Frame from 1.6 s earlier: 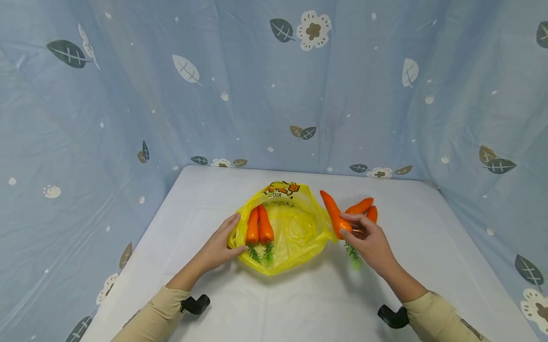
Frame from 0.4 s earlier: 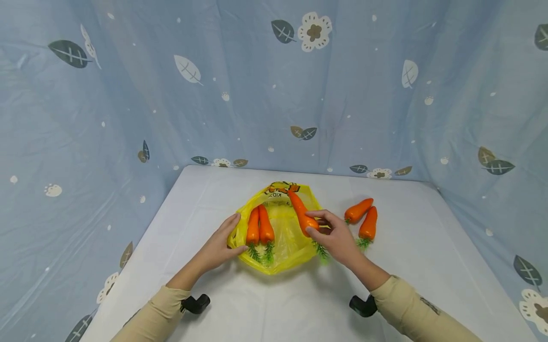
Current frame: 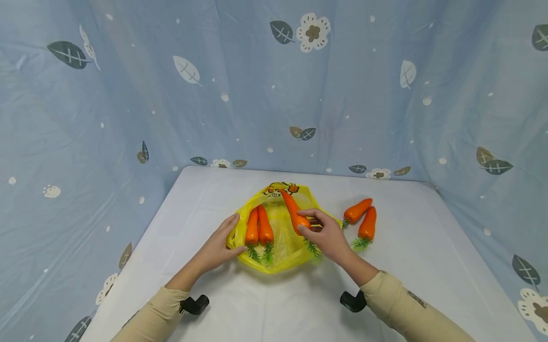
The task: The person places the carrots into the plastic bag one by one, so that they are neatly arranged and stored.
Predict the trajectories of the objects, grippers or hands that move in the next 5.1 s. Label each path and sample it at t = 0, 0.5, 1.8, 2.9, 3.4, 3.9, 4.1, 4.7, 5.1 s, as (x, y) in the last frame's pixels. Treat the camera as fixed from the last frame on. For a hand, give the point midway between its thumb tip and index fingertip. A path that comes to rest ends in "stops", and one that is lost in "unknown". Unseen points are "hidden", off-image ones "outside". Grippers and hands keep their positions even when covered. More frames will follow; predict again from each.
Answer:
orange toy carrot: (295, 214) (289, 213) (279, 211) (276, 220) stops
right hand: (295, 222) (287, 219) (275, 215) (271, 228) (270, 233) (272, 232) (274, 228) (284, 223) (292, 224)

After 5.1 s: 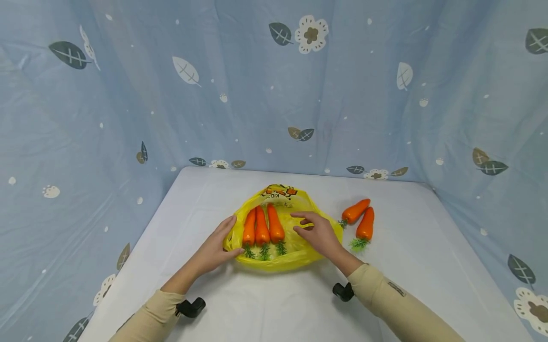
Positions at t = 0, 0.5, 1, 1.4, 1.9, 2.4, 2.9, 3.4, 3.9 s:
right hand: (291, 224) (300, 222) (311, 218) (319, 217) (328, 216) (339, 215) (346, 218) (355, 219) (361, 221)

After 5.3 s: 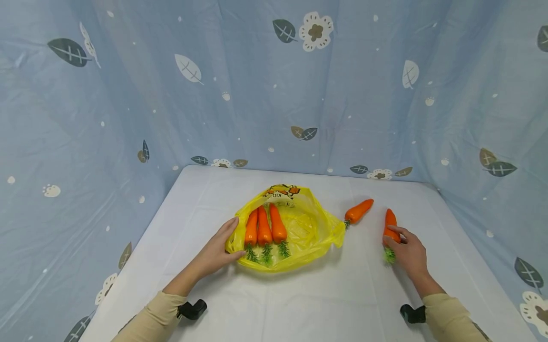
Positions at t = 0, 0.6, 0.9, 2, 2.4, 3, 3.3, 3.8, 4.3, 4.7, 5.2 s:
orange toy carrot: (390, 226) (390, 226) (391, 227) (392, 229) (391, 228) (384, 226) (381, 226) (378, 225) (374, 225) (370, 224) (365, 223)
right hand: (389, 235) (391, 236) (391, 238) (393, 238) (392, 237) (386, 236) (383, 235) (381, 234) (377, 234) (373, 234) (369, 233)

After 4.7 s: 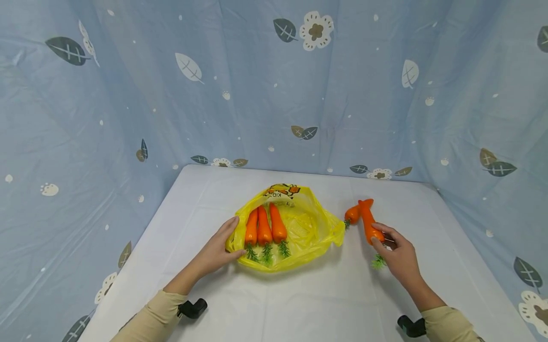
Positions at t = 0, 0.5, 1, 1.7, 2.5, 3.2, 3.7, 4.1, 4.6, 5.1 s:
orange toy carrot: (370, 223) (365, 222) (360, 221) (349, 220) (334, 218) (318, 215) (310, 215) (302, 215) (297, 214) (292, 211)
right hand: (372, 234) (368, 233) (364, 231) (357, 233) (341, 231) (324, 227) (314, 224) (304, 225) (296, 220) (290, 216)

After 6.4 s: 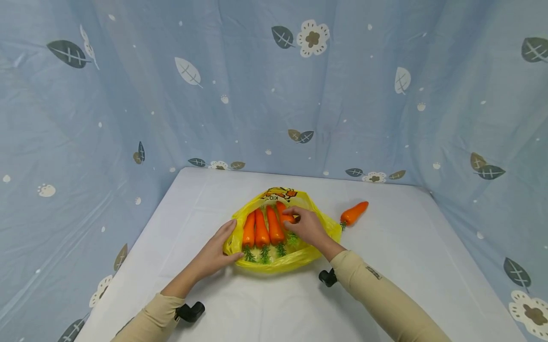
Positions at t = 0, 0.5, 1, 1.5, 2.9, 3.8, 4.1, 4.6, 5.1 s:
right hand: (281, 220) (282, 226) (284, 231) (284, 234) (290, 228) (299, 221) (305, 218) (313, 213) (324, 210)

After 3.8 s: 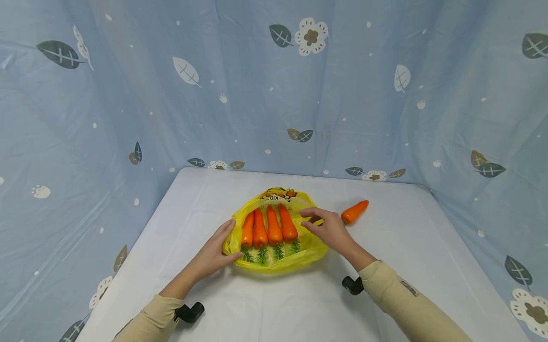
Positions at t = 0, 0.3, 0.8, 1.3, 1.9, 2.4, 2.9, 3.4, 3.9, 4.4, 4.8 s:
orange toy carrot: (355, 212) (355, 212) (355, 212) (355, 212) (355, 212) (353, 210) (353, 210) (358, 212) (362, 215) (370, 215) (374, 217)
right hand: (299, 221) (304, 217) (313, 213) (323, 210) (338, 210) (348, 213) (346, 214) (350, 219) (358, 224) (369, 226) (375, 227)

